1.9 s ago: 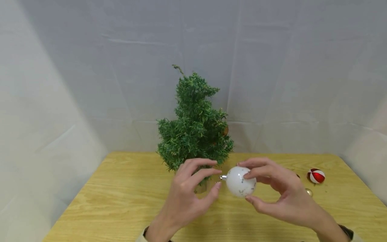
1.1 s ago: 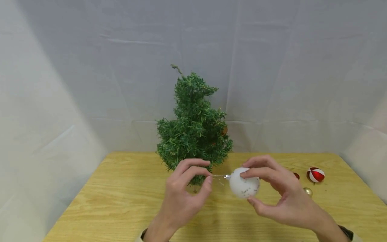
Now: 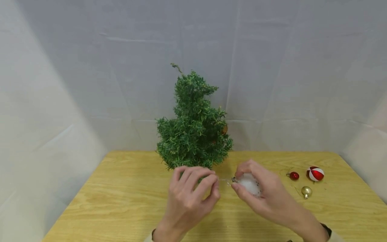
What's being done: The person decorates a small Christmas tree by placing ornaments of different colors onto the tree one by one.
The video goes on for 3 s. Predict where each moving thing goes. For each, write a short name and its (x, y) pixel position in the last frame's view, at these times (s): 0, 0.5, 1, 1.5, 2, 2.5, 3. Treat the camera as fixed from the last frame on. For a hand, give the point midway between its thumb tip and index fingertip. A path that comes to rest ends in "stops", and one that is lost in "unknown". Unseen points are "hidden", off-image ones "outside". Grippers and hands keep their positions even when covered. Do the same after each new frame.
white speckled ball ornament: (247, 186) (245, 187) (244, 182) (226, 177) (209, 161) (205, 152) (204, 155)
left hand: (210, 178) (214, 180) (213, 175) (204, 160) (194, 136) (189, 129) (189, 133)
right hand: (227, 181) (221, 181) (223, 175) (217, 159) (204, 135) (198, 127) (197, 133)

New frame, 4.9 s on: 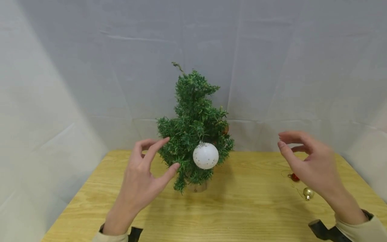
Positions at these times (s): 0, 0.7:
right hand: (271, 141) (292, 147)

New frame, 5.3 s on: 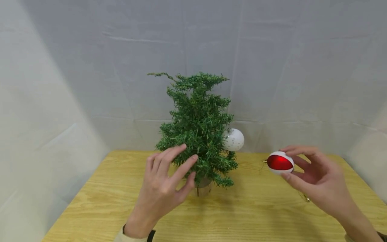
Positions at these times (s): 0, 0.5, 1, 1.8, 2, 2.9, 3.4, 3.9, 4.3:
red and white striped ball ornament: (280, 163) (267, 170) (256, 177) (249, 181) (251, 181) (249, 188) (249, 190) (229, 187) (219, 165)
left hand: (190, 163) (198, 168) (216, 178) (220, 184) (215, 181) (216, 179) (216, 178) (212, 169) (203, 145)
right hand: (278, 165) (266, 172) (257, 179) (250, 182) (249, 183) (230, 185) (225, 186) (224, 171) (216, 145)

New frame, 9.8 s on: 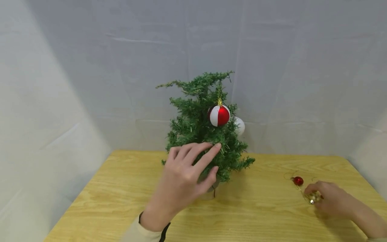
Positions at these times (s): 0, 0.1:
small gold ball ornament: (314, 197) (318, 206)
right hand: (301, 198) (303, 206)

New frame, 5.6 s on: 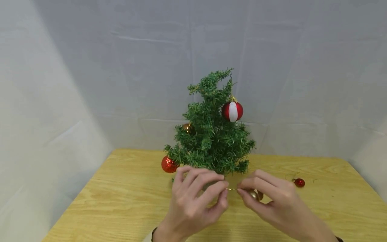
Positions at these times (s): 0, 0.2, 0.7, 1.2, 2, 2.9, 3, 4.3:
small gold ball ornament: (256, 195) (237, 194) (222, 193) (212, 190) (211, 187) (210, 191) stops
left hand: (220, 183) (213, 182) (204, 184) (197, 177) (195, 172) (197, 180) (198, 179) (198, 176)
right hand: (233, 192) (232, 190) (225, 188) (214, 180) (210, 174) (210, 183) (209, 183) (213, 181)

